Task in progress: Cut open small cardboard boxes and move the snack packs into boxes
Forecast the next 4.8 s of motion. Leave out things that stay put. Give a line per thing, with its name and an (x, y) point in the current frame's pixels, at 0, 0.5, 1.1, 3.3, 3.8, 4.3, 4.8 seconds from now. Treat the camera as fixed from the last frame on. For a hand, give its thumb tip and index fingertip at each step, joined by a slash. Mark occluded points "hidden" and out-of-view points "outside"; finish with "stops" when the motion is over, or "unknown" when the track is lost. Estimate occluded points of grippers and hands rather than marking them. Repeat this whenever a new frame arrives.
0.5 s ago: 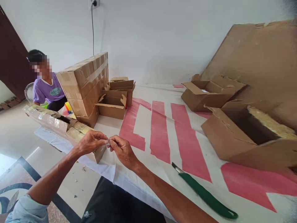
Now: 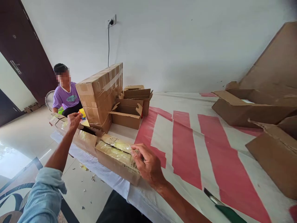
small cardboard box covered in yellowish tape: (118, 159) (150, 173) (156, 172) (172, 188) (175, 186) (175, 184) (168, 177)
green utility knife: (227, 212) (227, 212) (227, 212) (171, 177) outside outside outside
left hand: (84, 113)/(82, 115) (87, 116)/(87, 116) (86, 117)/(85, 115) (140, 171)/(139, 165) (136, 168)/(139, 167) (140, 168)/(148, 165) (141, 160)/(145, 149)
right hand: (132, 150)/(130, 150) (180, 194)/(182, 163) (180, 196)/(192, 163) (176, 175)/(178, 184) outside outside/(250, 219) (199, 204)/(193, 184)

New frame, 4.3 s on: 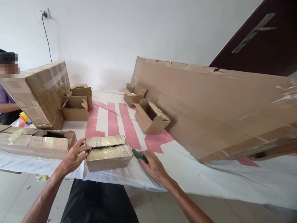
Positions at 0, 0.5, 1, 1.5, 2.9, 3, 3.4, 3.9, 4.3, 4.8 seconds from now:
white Super Meal snack pack: hidden (106, 147) (106, 147) (104, 150) (114, 145) (115, 138) (98, 121) (89, 113) (89, 113) (79, 86)
left hand: (87, 153)/(92, 148) (87, 146)/(90, 137) (95, 169)/(91, 135) (94, 169)/(91, 136) (96, 172)/(92, 136) (97, 166)/(91, 133) (91, 131)/(89, 123) (84, 120)/(80, 115) (86, 119)/(81, 115) (73, 90)/(71, 83)
right hand: (139, 157)/(137, 154) (117, 158)/(114, 148) (118, 161)/(117, 165) (112, 150)/(111, 147) (116, 135)/(121, 138) (120, 126)/(124, 129) (108, 111)/(109, 106) (96, 118)/(97, 119) (96, 117)/(97, 117) (106, 103)/(104, 95)

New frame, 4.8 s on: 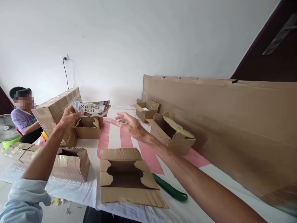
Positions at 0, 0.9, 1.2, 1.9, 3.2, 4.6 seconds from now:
small cardboard box covered in yellowish tape: (126, 177) (127, 172) (108, 142) (92, 138) (93, 123) (93, 123)
green utility knife: (169, 188) (169, 188) (169, 188) hidden (167, 187) (143, 161)
white Super Meal snack pack: (91, 109) (91, 133) hidden hidden hidden hidden
small cardboard box with loose flaps: (70, 164) (70, 164) (70, 164) (70, 164) (72, 162) (110, 175)
left hand: (86, 114)/(84, 107) (88, 136)/(85, 133) unknown
right hand: (116, 123)/(114, 115) (134, 153)/(137, 153) (118, 131)/(120, 132) (100, 127)/(99, 122) (173, 192)/(173, 193) (145, 164)/(146, 167)

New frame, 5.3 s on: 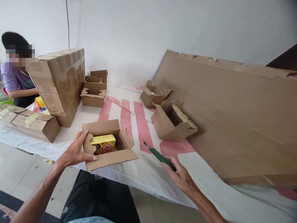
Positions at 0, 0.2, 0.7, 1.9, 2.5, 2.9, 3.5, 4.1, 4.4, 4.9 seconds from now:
green utility knife: (161, 157) (155, 160) (160, 162) stops
small cardboard box with loose flaps: (108, 146) (108, 145) (106, 145) (107, 145) (108, 144) (108, 143) (106, 144) (117, 141) (116, 148) (115, 146)
yellow snack box: (103, 144) (103, 144) (103, 144) (103, 144) (103, 144) (103, 144) (103, 145) (122, 139) (130, 133) (128, 116)
left hand: (96, 158)/(90, 130) (99, 155)/(91, 131) (98, 152)/(91, 130) (95, 154)/(96, 156) (93, 153)/(95, 147) (96, 154)/(97, 157) (97, 155)/(102, 158) (105, 155)/(107, 156) (98, 144)/(100, 151) (97, 126)/(93, 117)
right hand: (161, 162)/(163, 161) (156, 162)/(159, 162) (103, 164)/(102, 159) (99, 149)/(106, 158) (99, 149)/(107, 146) (99, 151)/(107, 149) (111, 147)/(110, 142) (121, 136)/(120, 130) (123, 125)/(124, 119) (129, 104)/(127, 99)

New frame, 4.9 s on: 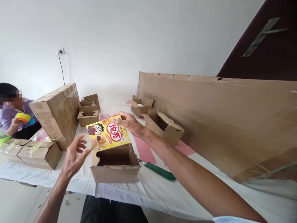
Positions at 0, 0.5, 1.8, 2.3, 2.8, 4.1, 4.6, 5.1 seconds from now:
small cardboard box with loose flaps: (115, 164) (115, 164) (115, 164) (115, 164) (115, 164) (94, 118) (93, 123) (93, 123)
yellow snack box: (108, 133) (93, 120) (78, 109) (93, 126) (98, 120) hidden hidden hidden
small cardboard box with taped seam: (41, 154) (41, 154) (41, 154) (41, 154) (41, 154) (41, 154) (41, 154) (77, 166)
left hand: (91, 145)/(88, 138) (89, 128)/(87, 127) (79, 119)/(75, 115) (87, 127)/(89, 123) (94, 124)/(94, 121) (92, 121)/(93, 118) (89, 136)/(89, 125) (75, 170)/(73, 153)
right hand: (110, 124)/(112, 119) (99, 124)/(100, 117) (134, 132)/(133, 123) unknown

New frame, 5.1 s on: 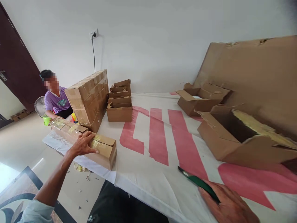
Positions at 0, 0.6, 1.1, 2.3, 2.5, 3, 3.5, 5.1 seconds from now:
green utility knife: (201, 184) (196, 170) (131, 150) (112, 147) (112, 147) (138, 150) (185, 176) hidden
small cardboard box with taped seam: (100, 149) (121, 160) (123, 161) (128, 164) (128, 163) (127, 161) (128, 160) (134, 164)
left hand: (98, 152)/(97, 137) (102, 147)/(101, 143) (101, 148)/(101, 148) (106, 152)/(105, 151) (106, 152)/(105, 151) (105, 152)/(105, 151) (106, 167)/(107, 140) (115, 177)/(112, 140)
right hand: (203, 188)/(198, 182) (196, 171)/(192, 169) (135, 150)/(133, 155) (119, 146)/(124, 150) (119, 147)/(124, 150) (143, 150)/(152, 157) (186, 177)/(183, 173) unknown

